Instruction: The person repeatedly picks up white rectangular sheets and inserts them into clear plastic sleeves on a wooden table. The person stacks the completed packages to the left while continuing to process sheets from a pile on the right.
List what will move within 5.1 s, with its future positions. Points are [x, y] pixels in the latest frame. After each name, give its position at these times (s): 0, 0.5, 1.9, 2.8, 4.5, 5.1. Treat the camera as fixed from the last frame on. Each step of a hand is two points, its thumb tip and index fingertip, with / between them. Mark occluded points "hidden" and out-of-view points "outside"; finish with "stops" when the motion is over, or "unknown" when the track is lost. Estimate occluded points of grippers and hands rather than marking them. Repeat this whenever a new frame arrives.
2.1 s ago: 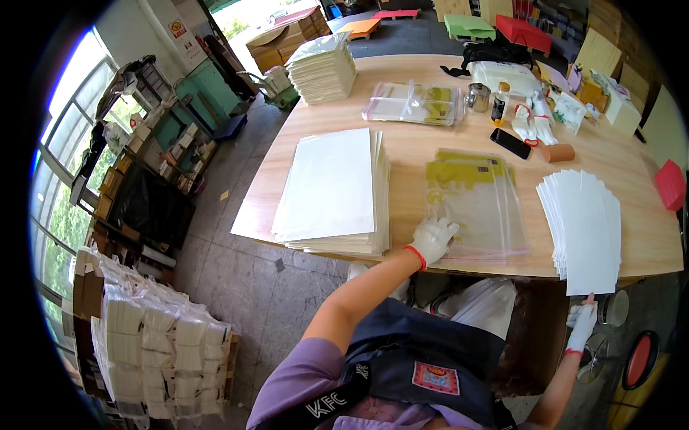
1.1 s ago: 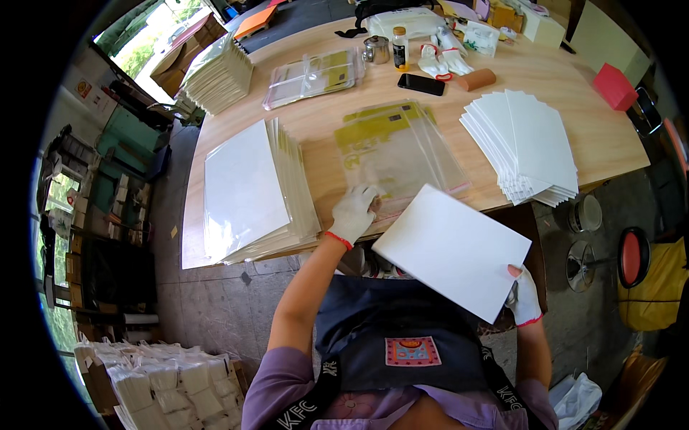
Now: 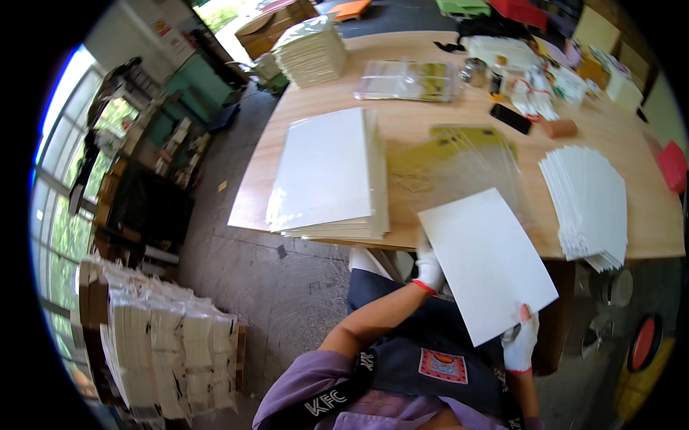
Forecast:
white rectangular sheet: [489, 262] [462, 227] [444, 210] [434, 210] [324, 166] [324, 166]
clear plastic sleeve: [447, 188] [457, 214] [444, 210] [434, 210] [324, 166] [324, 166]
white rectangular sheet: [606, 206] [606, 206] [606, 206] [606, 206] [606, 211] [594, 216]
clear plastic sleeve: hidden hidden [486, 190] [486, 190] [486, 190] [471, 181]
left hand: [443, 234]/[442, 223] [455, 271]/[458, 262] [402, 270]/[403, 266] [392, 258]/[391, 238] [404, 252]/[411, 228] [475, 217]/[474, 199]
right hand: [527, 304]/[522, 296] [492, 279]/[484, 270] [534, 336]/[538, 331] [474, 261]/[472, 271] [578, 230]/[589, 225] [586, 281]/[595, 270]

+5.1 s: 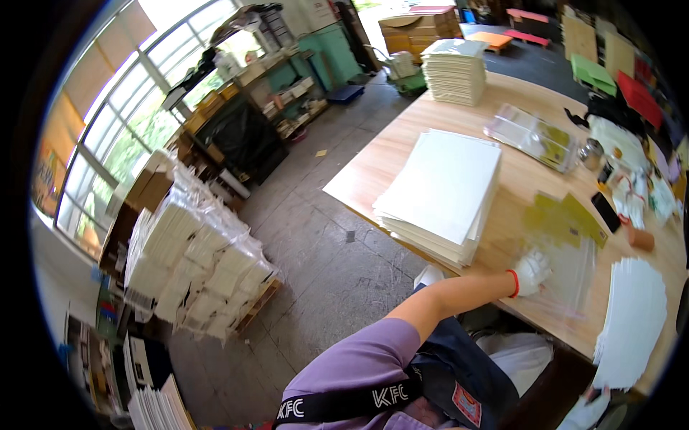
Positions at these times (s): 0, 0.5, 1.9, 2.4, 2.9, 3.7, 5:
white rectangular sheet: [632, 328] [633, 323] [557, 335] [547, 328] [551, 315] [544, 323] [529, 268]
clear plastic sleeve: [551, 253] [547, 251] [539, 235] [540, 235] [538, 232] [531, 255] [530, 268]
left hand: [540, 286]/[546, 269] [538, 258]/[542, 255] [515, 267]/[522, 260] [508, 269]/[517, 265] [503, 267]/[519, 260] [511, 281]/[525, 288] [474, 309]/[474, 313]
right hand: [598, 386]/[609, 379] [623, 376]/[626, 365] [562, 385]/[564, 371] [567, 371]/[571, 355] [571, 358]/[574, 344] [550, 378]/[551, 365] [481, 322]/[485, 318]

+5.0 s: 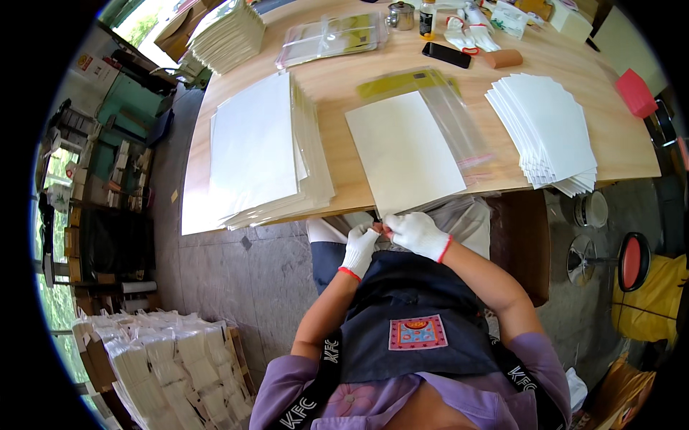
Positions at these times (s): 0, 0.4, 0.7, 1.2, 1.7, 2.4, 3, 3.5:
white rectangular sheet: [404, 153] [407, 159] [405, 156] [395, 161] [254, 137] stops
clear plastic sleeve: [404, 153] [407, 159] [405, 156] [395, 161] [254, 137] stops
left hand: [380, 225]/[383, 227] [368, 230]/[368, 227] [381, 229]/[383, 220] [360, 212]/[356, 201] [214, 210]/[204, 191] [216, 211]/[205, 196] [397, 208]/[400, 183] [395, 176]/[398, 161]
right hand: [394, 233]/[395, 226] [525, 280]/[527, 279] [475, 223]/[478, 206] [457, 196]/[464, 204] [338, 174]/[342, 183] [331, 187]/[344, 170] [573, 172]/[570, 177] [566, 172]/[566, 176]

